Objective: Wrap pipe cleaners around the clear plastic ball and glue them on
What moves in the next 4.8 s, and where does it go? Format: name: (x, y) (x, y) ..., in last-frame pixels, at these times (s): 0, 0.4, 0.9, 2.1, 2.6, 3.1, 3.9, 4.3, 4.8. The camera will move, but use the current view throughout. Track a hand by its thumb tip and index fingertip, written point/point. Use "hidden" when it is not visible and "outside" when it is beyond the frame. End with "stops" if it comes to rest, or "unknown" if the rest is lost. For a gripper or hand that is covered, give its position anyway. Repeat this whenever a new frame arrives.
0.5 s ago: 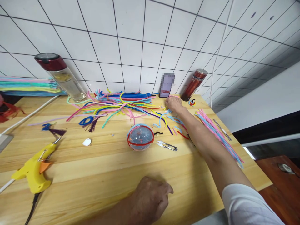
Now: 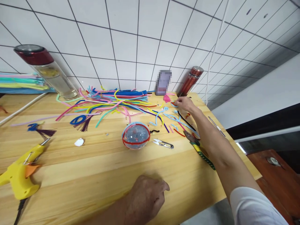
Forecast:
left hand: (158, 192)/(169, 193) (158, 192)/(168, 193) (159, 191)/(168, 193) (146, 192)/(157, 184) (118, 142)/(114, 132) (127, 143)/(124, 129) (127, 143)/(126, 133) (126, 142)/(125, 133) (132, 149)/(124, 133)
right hand: (176, 102)/(176, 103) (176, 103)/(175, 104) (183, 100)/(178, 101) (161, 127)/(156, 123) (158, 127)/(155, 121) (148, 139)/(148, 125) (149, 140)/(146, 128) stops

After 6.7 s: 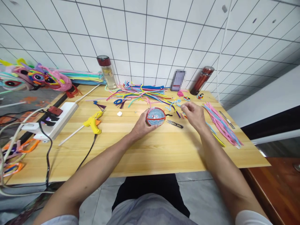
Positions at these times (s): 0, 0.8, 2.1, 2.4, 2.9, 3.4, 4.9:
short red pipe cleaner piece: (189, 118) (189, 118) (189, 118) (189, 118) (181, 115) (178, 112) hidden
left hand: (158, 126)/(152, 109) (150, 117)/(147, 110) (156, 124)/(147, 110) stops
right hand: (182, 106)/(182, 109) (186, 113)/(185, 113) (190, 109)/(186, 108) (192, 116)/(190, 116) (182, 114)/(178, 112) (180, 111)/(178, 112) (167, 118)/(163, 111)

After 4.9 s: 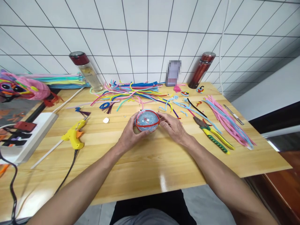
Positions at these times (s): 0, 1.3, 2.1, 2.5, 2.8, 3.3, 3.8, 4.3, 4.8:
left hand: (150, 131)/(140, 112) (152, 136)/(140, 112) (153, 137)/(144, 113) (153, 136)/(144, 113) (153, 136)/(142, 113) (152, 135)/(141, 112) (152, 137)/(140, 112) (151, 137)/(141, 112) (143, 125)/(142, 113)
right hand: (160, 122)/(155, 114) (160, 123)/(155, 114) (161, 121)/(156, 114) (160, 121)/(155, 114) (160, 122)/(155, 113) (160, 122)/(155, 113) (160, 122)/(155, 113) (166, 119)/(161, 117) (169, 119)/(165, 119)

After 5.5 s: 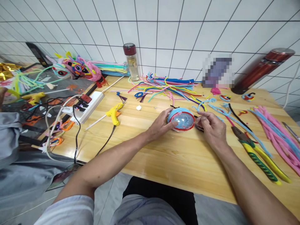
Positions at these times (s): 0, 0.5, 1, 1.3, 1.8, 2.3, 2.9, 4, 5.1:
short black pipe cleaner piece: (196, 116) (196, 116) (196, 116) (196, 116) (196, 116) (195, 117) (202, 110) (179, 127) (185, 129)
left hand: (179, 122)/(175, 108) (181, 126)/(174, 108) (183, 138)/(175, 107) (181, 135)/(175, 108) (181, 134)/(175, 108) (180, 134)/(173, 108) (174, 121)/(168, 104) (174, 124)/(178, 128) (181, 134)/(181, 125)
right hand: (202, 118)/(197, 114) (200, 117)/(197, 114) (200, 117)/(196, 114) (200, 117)/(195, 114) (209, 115)/(203, 112) (203, 119)/(199, 118) (209, 114)/(206, 115) (184, 128)/(182, 129) (192, 129)/(191, 126)

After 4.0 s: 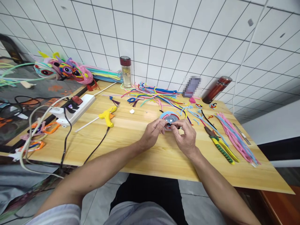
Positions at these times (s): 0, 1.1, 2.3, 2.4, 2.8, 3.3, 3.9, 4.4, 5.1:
left hand: (165, 122)/(168, 126) (171, 130)/(170, 124) (171, 128)/(171, 128) (171, 127)/(170, 128) (170, 126)/(168, 127) (171, 128)/(169, 125) (172, 128)/(169, 125) (171, 129)/(167, 129) (170, 123)/(166, 127)
right hand: (173, 125)/(171, 126) (178, 126)/(177, 124) (174, 127)/(173, 124) (174, 127)/(172, 125) stops

